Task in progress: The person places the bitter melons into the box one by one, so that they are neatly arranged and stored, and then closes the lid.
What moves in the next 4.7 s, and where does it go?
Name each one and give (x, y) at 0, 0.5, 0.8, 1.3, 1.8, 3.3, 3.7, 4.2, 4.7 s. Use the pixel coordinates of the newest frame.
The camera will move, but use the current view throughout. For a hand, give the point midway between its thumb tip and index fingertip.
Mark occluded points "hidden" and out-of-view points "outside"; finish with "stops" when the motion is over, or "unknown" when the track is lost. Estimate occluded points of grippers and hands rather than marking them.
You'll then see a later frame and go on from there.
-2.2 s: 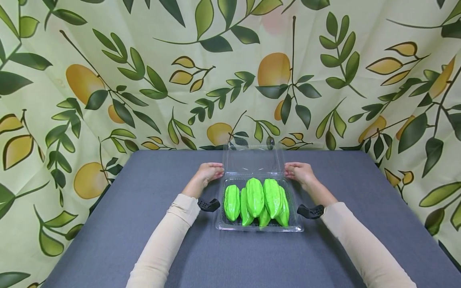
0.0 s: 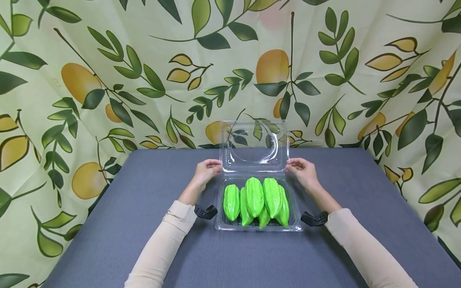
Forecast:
clear plastic clamshell box of bitter melons: (256, 183) (256, 183) (257, 183) (257, 185) (258, 186) (258, 193) (259, 195) (259, 197) (259, 199)
left hand: (224, 166) (223, 157) (222, 156) (222, 158) (221, 162) (218, 170) (216, 172) (217, 174) (218, 177)
right hand: (291, 165) (291, 166) (291, 165) (293, 161) (298, 158) (303, 165) (304, 168) (305, 171) (306, 176)

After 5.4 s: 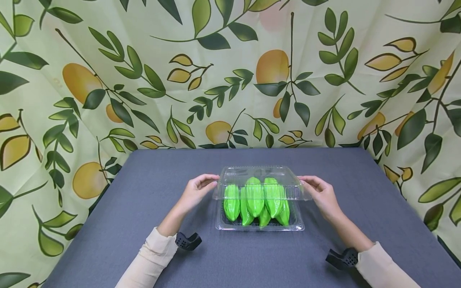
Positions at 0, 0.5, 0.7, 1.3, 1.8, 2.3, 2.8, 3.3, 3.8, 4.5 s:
clear plastic clamshell box of bitter melons: (260, 198) (260, 199) (260, 200) (259, 200) (258, 200) (258, 201) (258, 201) (259, 199) (256, 191) (254, 181)
left hand: (219, 182) (220, 188) (219, 189) (219, 195) (220, 205) (221, 214) (222, 229) (223, 231) (225, 221) (223, 207)
right hand: (302, 182) (302, 189) (303, 191) (304, 200) (302, 218) (304, 227) (303, 230) (302, 232) (299, 220) (292, 205)

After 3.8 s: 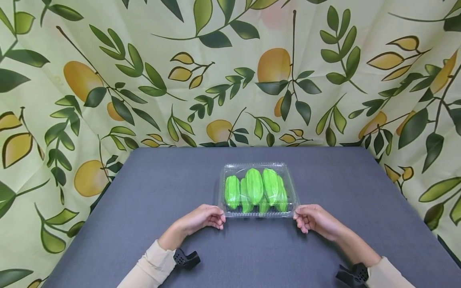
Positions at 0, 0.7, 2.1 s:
clear plastic clamshell box of bitter melons: (257, 190) (255, 180) (254, 178)
left hand: (225, 220) (224, 205) (223, 204)
right hand: (299, 219) (293, 204) (293, 202)

